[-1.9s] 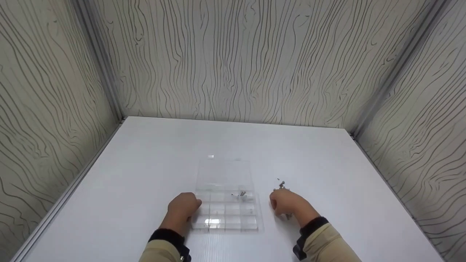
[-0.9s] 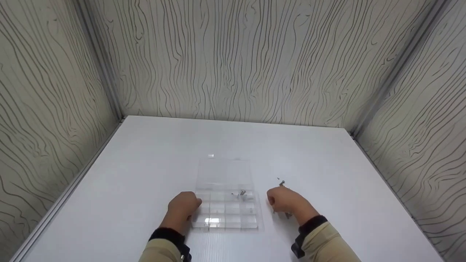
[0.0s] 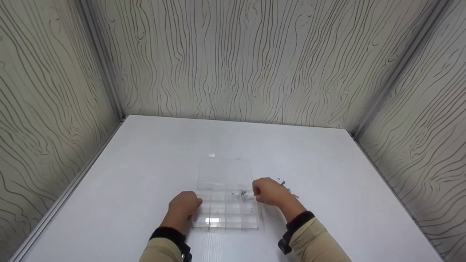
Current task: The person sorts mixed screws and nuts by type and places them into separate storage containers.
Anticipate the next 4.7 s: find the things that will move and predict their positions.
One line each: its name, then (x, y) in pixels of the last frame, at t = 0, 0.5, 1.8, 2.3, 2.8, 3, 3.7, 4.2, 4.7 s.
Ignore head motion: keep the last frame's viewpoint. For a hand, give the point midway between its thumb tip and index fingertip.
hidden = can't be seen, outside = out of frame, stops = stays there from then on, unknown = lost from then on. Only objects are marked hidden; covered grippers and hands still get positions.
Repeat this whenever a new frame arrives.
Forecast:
small silver screw: (254, 195) (232, 205) stops
right hand: (263, 202) (248, 205) (291, 192) (295, 195) (297, 193) (297, 192) (292, 193) (291, 195) (291, 197)

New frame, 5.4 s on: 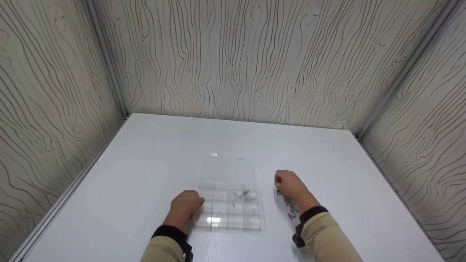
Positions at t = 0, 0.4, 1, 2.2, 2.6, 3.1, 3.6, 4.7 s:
long silver screw: (275, 186) (253, 190) stops
round-head metal screw: hidden hidden hidden (277, 186) (260, 185) (246, 193) hidden hidden
right hand: (281, 190) (259, 195) (270, 188) (284, 195) (268, 190) (262, 193) (281, 190) (280, 200)

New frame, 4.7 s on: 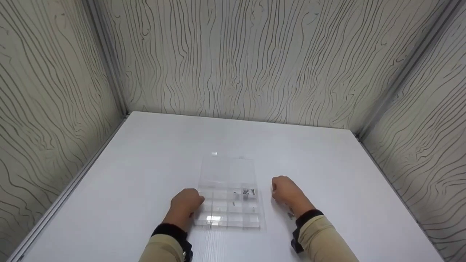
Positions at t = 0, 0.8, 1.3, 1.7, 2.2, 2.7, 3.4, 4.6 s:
silver nut: (275, 190) (241, 187) (233, 190) stops
right hand: (280, 199) (246, 193) (255, 189) (281, 182) (291, 188) (289, 190) (294, 183) (285, 192)

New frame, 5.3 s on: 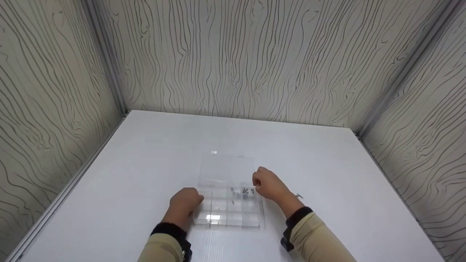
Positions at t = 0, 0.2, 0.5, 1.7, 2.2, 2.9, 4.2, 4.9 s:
small silver screw: (253, 188) (246, 192) (243, 192) hidden hidden hidden hidden hidden
silver nut: hidden hidden hidden hidden hidden (286, 188) (246, 185) (235, 190)
right hand: (262, 191) (255, 194) (250, 198) (271, 186) (291, 188) (291, 196) (253, 191) (246, 194)

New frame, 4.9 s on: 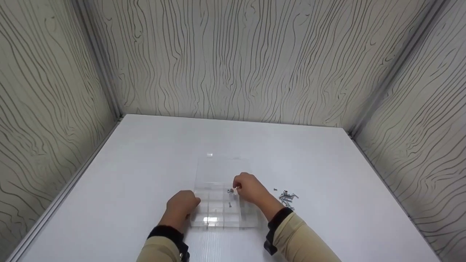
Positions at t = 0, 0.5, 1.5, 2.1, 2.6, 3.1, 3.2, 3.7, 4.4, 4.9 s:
short silver screw: (275, 189) hidden hidden (275, 189) (250, 186) (234, 201) (232, 205) hidden hidden hidden
right hand: (242, 195) (273, 185) (282, 196) (282, 196) (256, 192) (240, 206) (240, 206) (261, 197) (302, 200) (304, 202)

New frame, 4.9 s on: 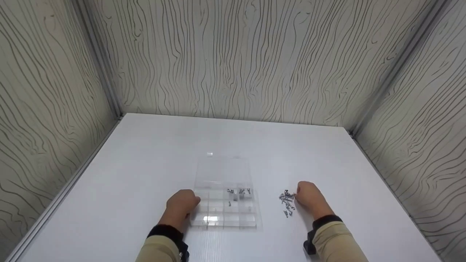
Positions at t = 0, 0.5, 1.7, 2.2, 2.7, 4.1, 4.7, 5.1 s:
long silver screw: (296, 194) (294, 188) (245, 189) (242, 191) hidden hidden hidden hidden
dark metal screw: hidden hidden hidden hidden hidden hidden (286, 188) (265, 183)
right hand: (304, 201) (299, 195) (251, 195) (254, 194) (274, 189) (296, 201) (293, 199) (272, 191)

